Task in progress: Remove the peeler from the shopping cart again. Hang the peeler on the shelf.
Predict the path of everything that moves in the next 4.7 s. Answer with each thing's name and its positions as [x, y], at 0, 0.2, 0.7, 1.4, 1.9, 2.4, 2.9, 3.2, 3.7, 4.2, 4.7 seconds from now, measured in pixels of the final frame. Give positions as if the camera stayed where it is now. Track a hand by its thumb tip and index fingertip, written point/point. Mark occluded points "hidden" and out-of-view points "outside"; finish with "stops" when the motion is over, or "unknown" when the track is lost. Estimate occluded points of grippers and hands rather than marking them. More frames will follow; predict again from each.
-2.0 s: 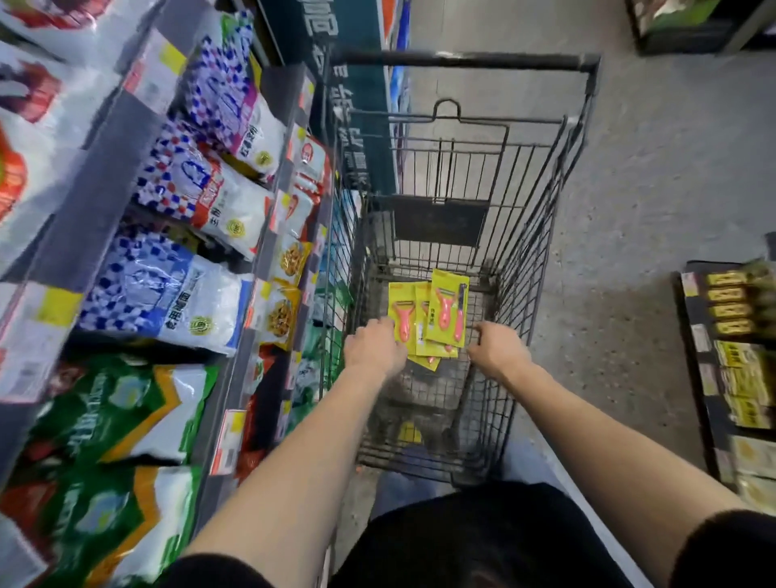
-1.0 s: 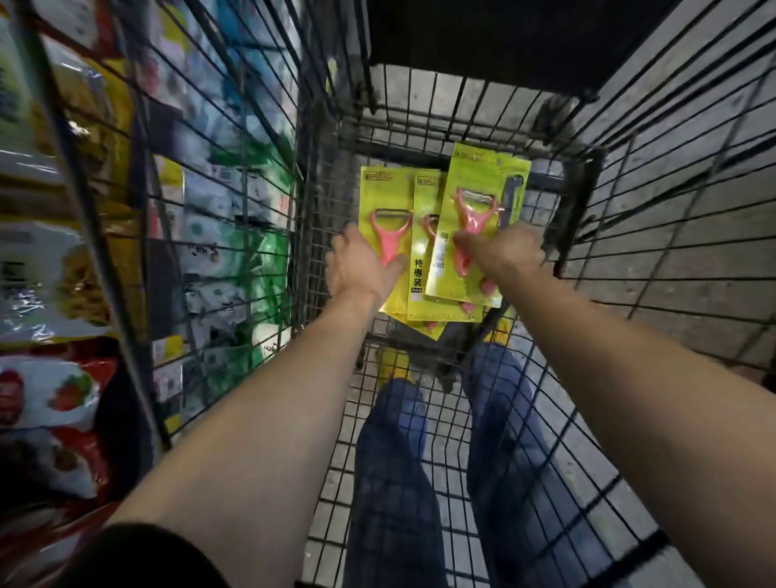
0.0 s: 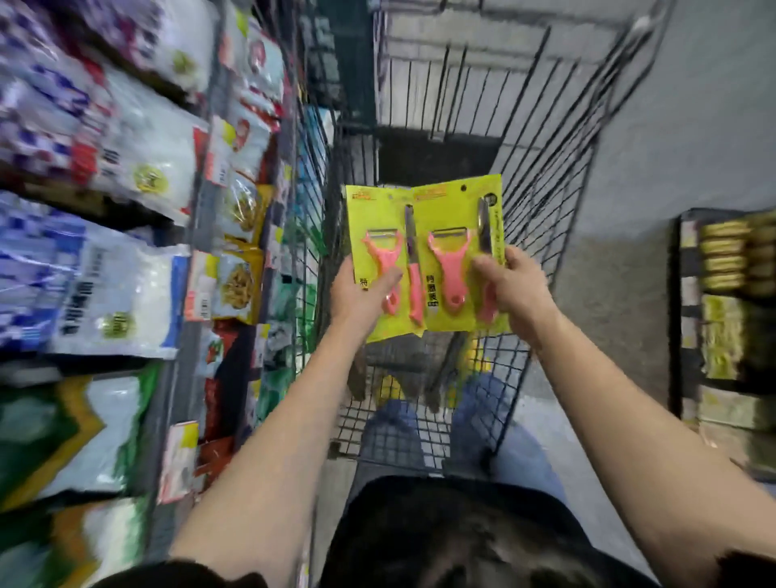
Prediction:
yellow-green pack with pink peeler and knife: [462, 255] [480, 277] [501, 504] outside outside outside outside outside outside outside outside
yellow-green pack with pink peeler and knife: [386, 261] [385, 278] outside hidden hidden hidden hidden hidden hidden hidden outside
left hand: [398, 269]/[349, 255] [402, 293]/[349, 268] outside unknown
right hand: [474, 259]/[475, 260] [501, 289]/[501, 288] [538, 521]/[530, 513] outside outside outside outside outside outside outside outside

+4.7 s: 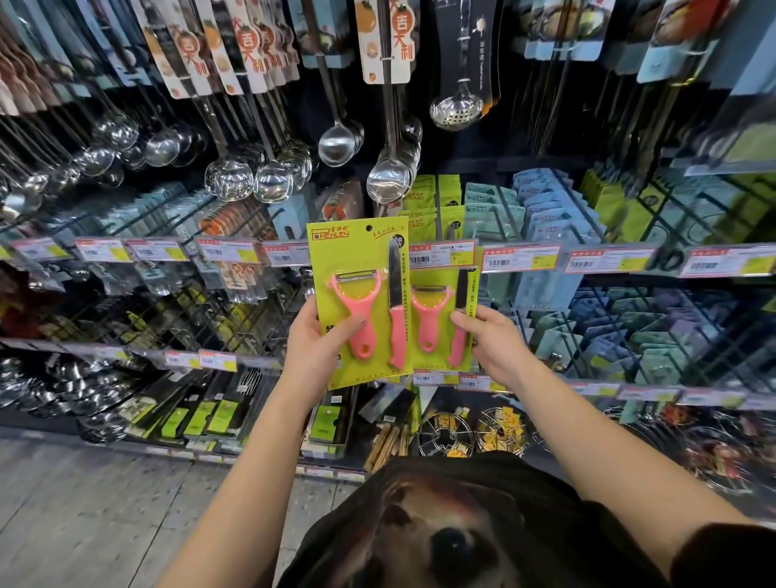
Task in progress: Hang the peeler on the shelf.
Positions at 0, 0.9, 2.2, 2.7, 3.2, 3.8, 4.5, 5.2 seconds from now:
yellow-green pack with pink peeler and knife: [441, 315] [444, 319] [442, 324] [433, 312] [430, 313] [432, 293] [431, 227] [431, 227]
yellow-green pack with pink peeler and knife: [361, 301] [354, 300] [331, 302] [329, 304] [331, 305] [331, 306] [406, 348] [426, 320]
left hand: [361, 319]/[354, 296] [353, 320]/[346, 299] [333, 324]/[323, 305] [331, 325]/[323, 307] [332, 323]/[324, 305] [333, 326]/[326, 309] [401, 359]/[395, 349] [402, 350]/[400, 348]
right hand: [450, 320]/[447, 316] [454, 323]/[451, 320] [455, 328]/[452, 321] [442, 312]/[445, 300] [441, 314]/[445, 310] [438, 289]/[454, 287] [434, 319]/[434, 315] [454, 293]/[458, 283]

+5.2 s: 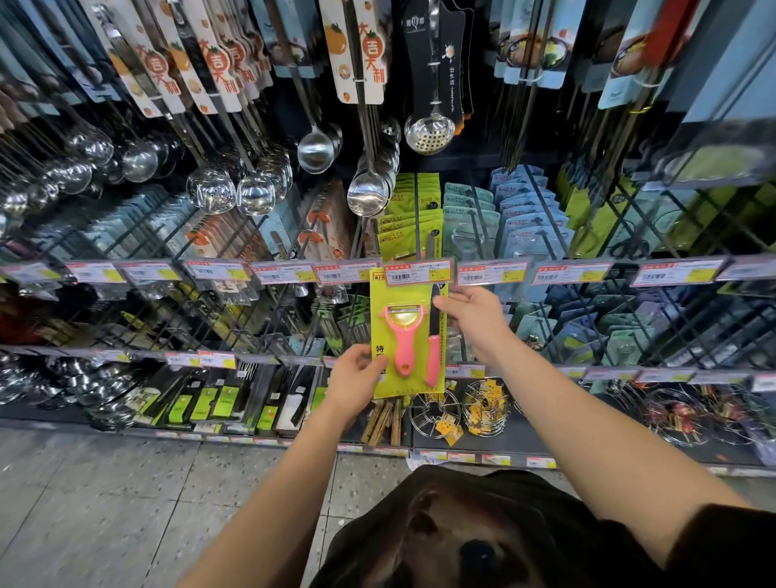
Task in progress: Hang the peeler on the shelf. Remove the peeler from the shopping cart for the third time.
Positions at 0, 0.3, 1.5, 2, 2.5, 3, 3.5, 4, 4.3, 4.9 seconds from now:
yellow-green pack with pink peeler and knife: [409, 330] [415, 337] [410, 326] [412, 318] [410, 308] [410, 272] [409, 261] [409, 261] [409, 261] hidden
left hand: [388, 357]/[386, 354] [402, 364]/[396, 366] [393, 355]/[387, 357] [392, 341]/[389, 342] [389, 329]/[390, 334] [399, 325]/[387, 302] [405, 337]/[396, 319] [483, 406]/[482, 390] [681, 495]/[672, 476] outside
right hand: [434, 303]/[437, 292] [437, 307]/[447, 290] [433, 296]/[439, 290] [435, 286]/[438, 293] [425, 330]/[441, 316] [430, 294]/[432, 312] [456, 340]/[463, 342] [544, 439]/[552, 413] [772, 561]/outside outside

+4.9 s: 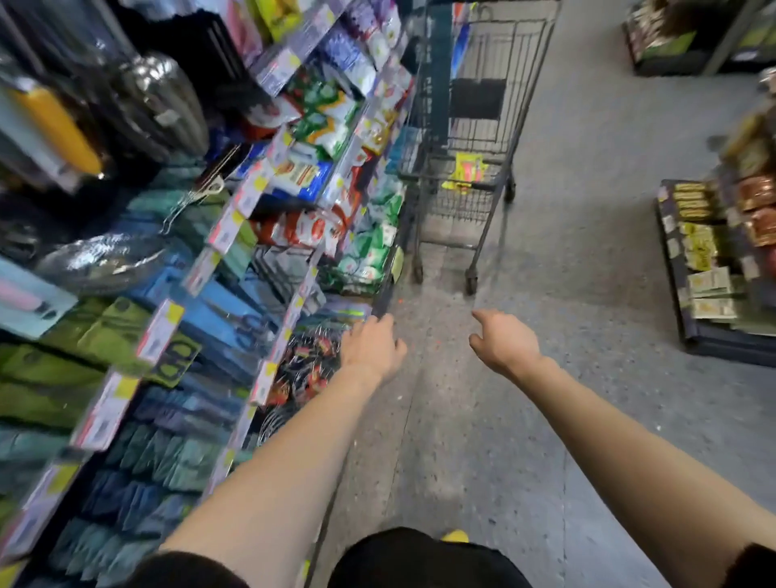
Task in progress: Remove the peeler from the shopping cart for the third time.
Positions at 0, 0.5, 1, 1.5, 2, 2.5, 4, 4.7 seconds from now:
yellow-green pack with pink peeler and knife: [468, 167] [468, 167] [468, 167] [468, 167] [468, 167] [471, 182] [471, 158] [466, 75]
yellow-green pack with pink peeler and knife: [456, 182] [456, 182] [456, 182] [456, 182] [456, 182] [463, 186] [448, 157] [435, 71]
left hand: [400, 339]/[389, 328] [426, 207]/[418, 202] [446, 124]/[440, 124] [461, 107]/[454, 110] [453, 155]/[449, 156] [458, 174]/[452, 170] [453, 164]/[449, 160] [446, 72]/[432, 85]
right hand: [475, 334]/[475, 317] [492, 207]/[492, 202] [487, 134]/[487, 135] [487, 118]/[489, 124] [477, 149]/[483, 154] [467, 170]/[483, 173] [475, 144]/[479, 144] [482, 53]/[479, 56]

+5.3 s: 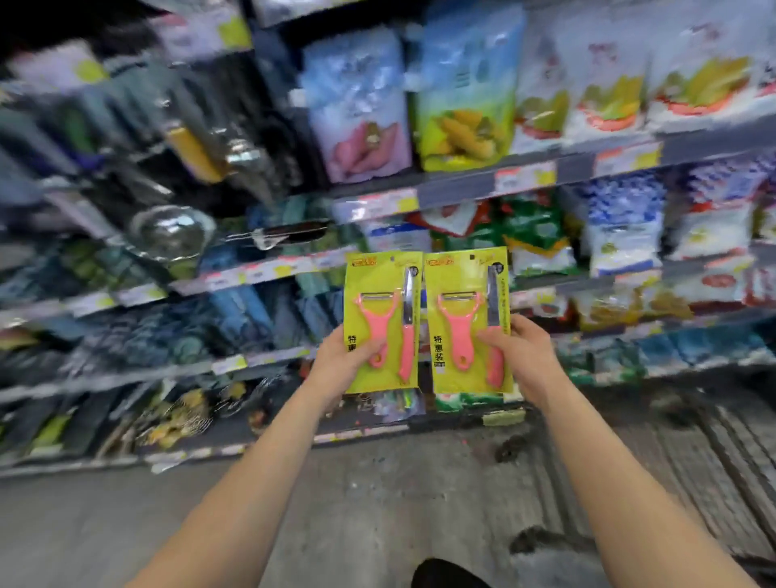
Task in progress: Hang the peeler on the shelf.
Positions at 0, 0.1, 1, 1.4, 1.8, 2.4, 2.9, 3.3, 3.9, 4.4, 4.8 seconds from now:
yellow-green pack with pink peeler and knife: [469, 321] [406, 327] [43, 385] outside outside outside outside outside outside outside outside
yellow-green pack with pink peeler and knife: [382, 323] [315, 338] outside outside outside outside outside outside outside outside outside
left hand: [388, 338]/[379, 339] [323, 350]/[319, 351] outside outside outside outside outside outside outside outside outside
right hand: [479, 337]/[485, 337] [420, 342]/[425, 341] [71, 389]/[84, 381] [21, 379]/[23, 373] outside outside outside outside outside outside outside

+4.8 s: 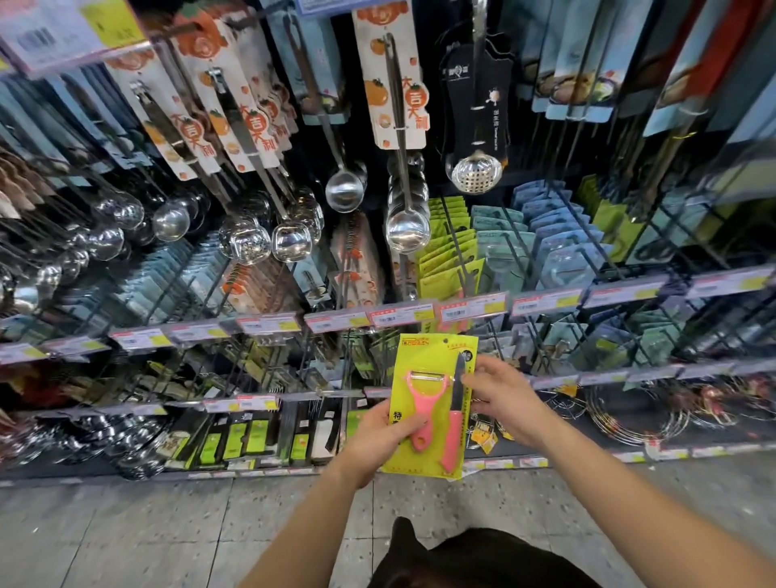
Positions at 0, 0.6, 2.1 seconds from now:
yellow-green pack with pink peeler and knife: [429, 405] [464, 356] [458, 339]
left hand: [424, 416]/[421, 419] [457, 389]/[431, 383] [453, 379]/[427, 371]
right hand: [463, 381]/[454, 372] [492, 332]/[485, 325] [480, 322]/[484, 322]

